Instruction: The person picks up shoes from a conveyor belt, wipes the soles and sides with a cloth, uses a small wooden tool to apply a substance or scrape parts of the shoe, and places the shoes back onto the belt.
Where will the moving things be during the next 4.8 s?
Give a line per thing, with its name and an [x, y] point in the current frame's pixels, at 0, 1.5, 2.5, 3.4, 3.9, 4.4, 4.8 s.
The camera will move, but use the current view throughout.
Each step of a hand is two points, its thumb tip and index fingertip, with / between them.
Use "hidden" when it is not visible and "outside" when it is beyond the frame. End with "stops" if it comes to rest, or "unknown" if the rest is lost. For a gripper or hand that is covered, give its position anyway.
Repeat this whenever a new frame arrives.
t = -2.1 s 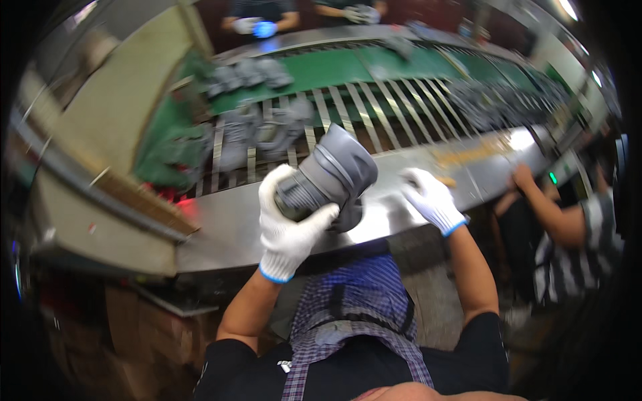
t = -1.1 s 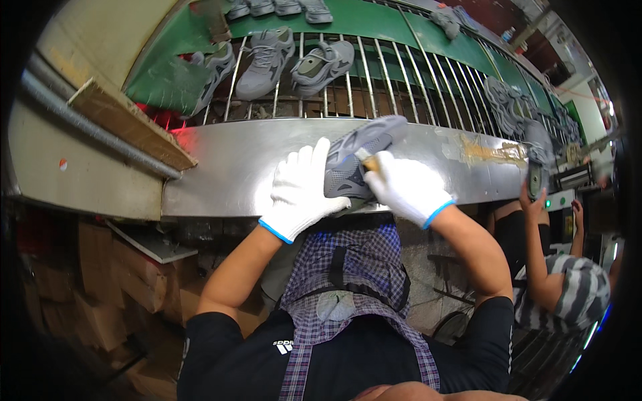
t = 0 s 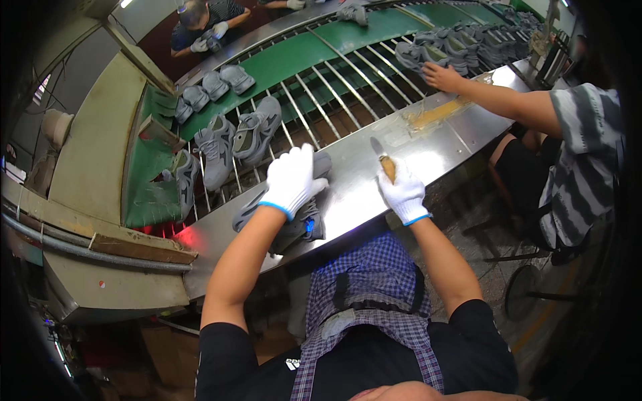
gray sneaker with sole: [291, 209] [314, 212] [312, 215] [305, 230] [310, 248] [323, 278] [340, 236]
wooden-handled knife: [384, 161] [348, 200] [329, 192] [391, 174] [403, 169] stops
left hand: [322, 186]/[306, 157] [306, 227]/[287, 188] [336, 198]/[304, 154] [319, 223]/[322, 205] [249, 197]/[262, 205] [295, 194]/[304, 208] [276, 200]/[276, 196]
right hand: [380, 173]/[391, 158] [359, 204]/[360, 189] [331, 199]/[346, 201] [391, 182]/[401, 174] [334, 246]/[337, 238] [334, 254]/[339, 247] [368, 241]/[349, 231]

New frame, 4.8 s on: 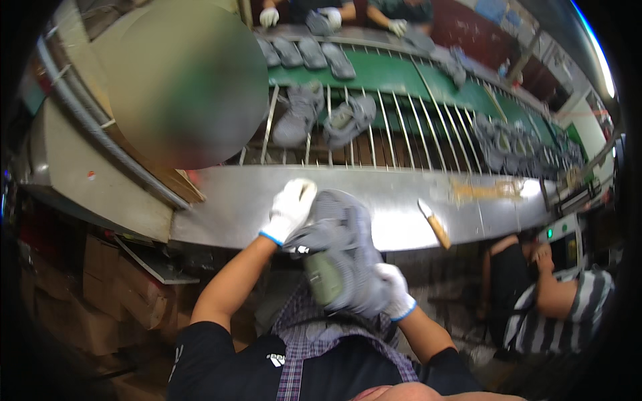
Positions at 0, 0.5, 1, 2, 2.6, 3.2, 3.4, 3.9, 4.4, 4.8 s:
gray sneaker with sole: [339, 251] [460, 128] [460, 128] [460, 128] hidden hidden hidden hidden hidden hidden
gray rubber sole: [338, 61] [338, 61] [338, 61] [359, 157] [296, 206] [301, 201] [305, 206] [322, 217] [347, 268] [368, 241]
gray rubber sole: [288, 53] [288, 53] [288, 53] [269, 133] [230, 202] stops
gray laced shoe upper: [349, 119] [349, 119] [349, 119] [349, 119] [350, 118] [386, 173] [396, 246] [383, 278] [364, 296] [355, 292]
left hand: [307, 191]/[307, 187] [281, 175]/[277, 163] [290, 77]/[287, 63] [276, 182]/[264, 154] [302, 222]/[286, 201] [293, 212]/[277, 188] [288, 185]/[268, 165] [310, 161]/[317, 161] [348, 253]/[361, 241] [341, 247]/[352, 236]
right hand: [375, 265]/[358, 249] [423, 169]/[420, 162] [349, 85]/[349, 71] [352, 222]/[364, 208] [321, 124]/[357, 130] [403, 195]/[405, 178] [399, 300]/[412, 259] [404, 265]/[376, 265] [380, 284]/[358, 282] [368, 281]/[350, 275]

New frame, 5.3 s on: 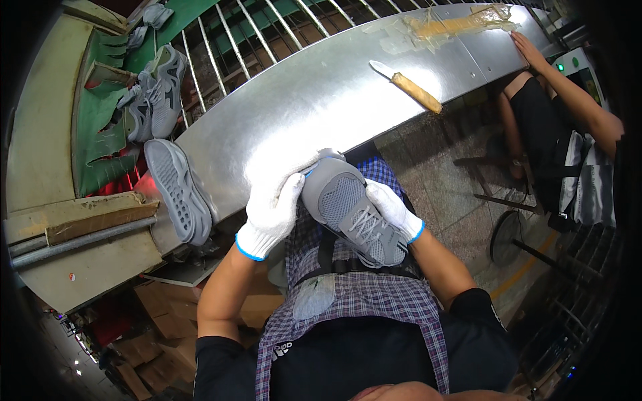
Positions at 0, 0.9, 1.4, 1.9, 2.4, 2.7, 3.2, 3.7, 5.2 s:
gray rubber sole: [326, 160] [350, 158] [355, 170] [357, 167] [298, 193] [292, 185] [343, 194] [371, 219] [325, 176]
gray laced shoe upper: [353, 213] [372, 199] [375, 210] [381, 206] [326, 223] [320, 231] [290, 245] [299, 229] [290, 241]
left hand: [297, 177]/[310, 157] [344, 187]/[341, 146] [343, 200]/[343, 156] [347, 215]/[354, 185] [303, 119]/[331, 109] [292, 209]/[293, 130] [290, 190]/[288, 152] [291, 183]/[291, 144] [235, 137]/[266, 136]
right hand: [364, 187]/[343, 185] [411, 158]/[371, 156] [415, 169]/[372, 167] [414, 166]/[373, 164] [363, 157]/[326, 171] [358, 169]/[327, 179] [364, 231]/[346, 188] [288, 152]/[285, 135] [326, 227]/[313, 173]

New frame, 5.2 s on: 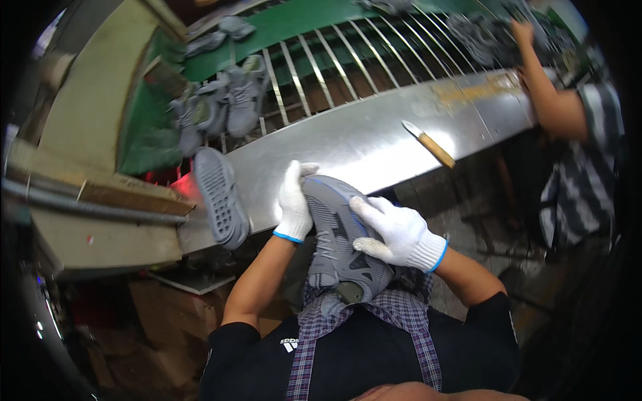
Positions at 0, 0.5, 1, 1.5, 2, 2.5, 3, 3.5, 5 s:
wooden-handled knife: [430, 144] [430, 144] [430, 144] [430, 144] [430, 144] [430, 144] [430, 144] [430, 144] [320, 175]
gray rubber sole: [361, 206] [347, 181] [387, 225] [384, 247] [376, 262] [376, 254] [372, 252] [373, 246] [329, 139]
gray laced shoe upper: [341, 241] [343, 248] [360, 235] [341, 248] [371, 222] [364, 218] [366, 221] [357, 220] [335, 159]
left hand: [290, 162]/[315, 167] [296, 173]/[308, 158] [357, 255]/[357, 209] [327, 264]/[324, 220] [354, 246]/[359, 221] [375, 274]/[361, 237] [373, 272]/[355, 236] [325, 221]/[322, 200] [324, 205]/[295, 155]
right hand: [359, 244]/[355, 200] [341, 230]/[337, 134] [392, 209]/[374, 200] [395, 239]/[396, 214] [378, 288]/[373, 239] [378, 279]/[381, 234] [379, 273]/[380, 228] [375, 265]/[362, 218] [329, 188]/[338, 172]

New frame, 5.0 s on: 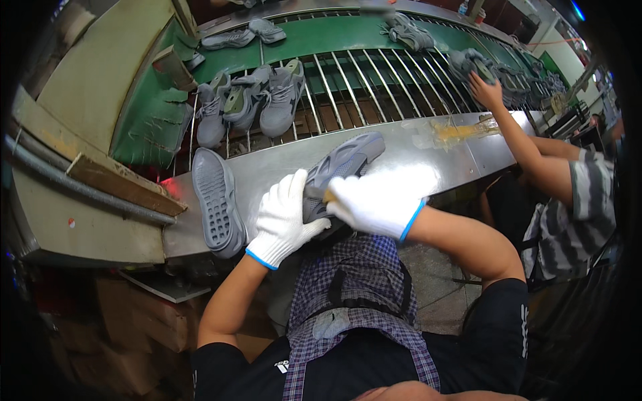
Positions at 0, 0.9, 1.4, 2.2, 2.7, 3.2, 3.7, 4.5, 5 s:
wooden-handled knife: [323, 193] [413, 161] [353, 190] [349, 185] [382, 177] [366, 191] [418, 168] [443, 152] [443, 152]
gray rubber sole: [336, 160] [358, 131] [347, 158] [351, 154] [356, 150] [363, 153] [332, 176] [327, 187] [412, 155]
gray laced shoe upper: [339, 180] [357, 172] [342, 194] [342, 198] [351, 188] [351, 186] [325, 196] [322, 210] [390, 151]
left hand: [322, 224]/[302, 171] [358, 173]/[365, 111] [327, 206]/[316, 157] [334, 199]/[324, 156] [351, 195]/[337, 135] [361, 186]/[355, 132] [357, 241]/[377, 217] [305, 209]/[260, 185] [358, 115]/[349, 93]
right hand: [334, 207]/[343, 193] [403, 171]/[413, 160] [356, 204]/[366, 193] [353, 198]/[367, 188] [383, 187]/[390, 185] [363, 198]/[368, 194] [417, 178]/[425, 172] [323, 204]/[312, 165] [428, 166]/[400, 161]

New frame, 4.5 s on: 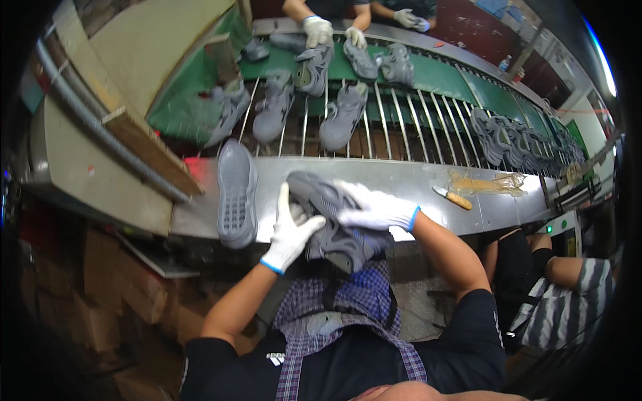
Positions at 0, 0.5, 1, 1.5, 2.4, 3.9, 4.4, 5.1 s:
gray rubber sole: [346, 206] [429, 194] [461, 105] [461, 105] [461, 105] hidden hidden hidden
gray rubber sole: [237, 192] [237, 192] [237, 192] [237, 192] [301, 205] [379, 267] [378, 285] [379, 280]
gray laced shoe upper: [336, 226] [410, 186] [457, 101] [457, 101] [457, 101] hidden hidden hidden
gray laced shoe upper: [343, 115] [343, 115] [343, 118] [369, 116] [388, 254] [377, 293] [403, 295] [398, 299]
left hand: [321, 221]/[284, 188] [391, 147]/[388, 125] [357, 107]/[348, 103] [346, 66]/[343, 77] [297, 158]/[302, 146] [386, 255]/[399, 242] [387, 278]/[407, 253] [385, 287]/[399, 261]
right hand: [340, 220]/[338, 182] [441, 208]/[417, 197] [383, 209]/[390, 201] [387, 199]/[371, 203] [401, 243]/[374, 245] [400, 272]/[374, 268] [405, 287]/[394, 275] [408, 291]/[401, 278]

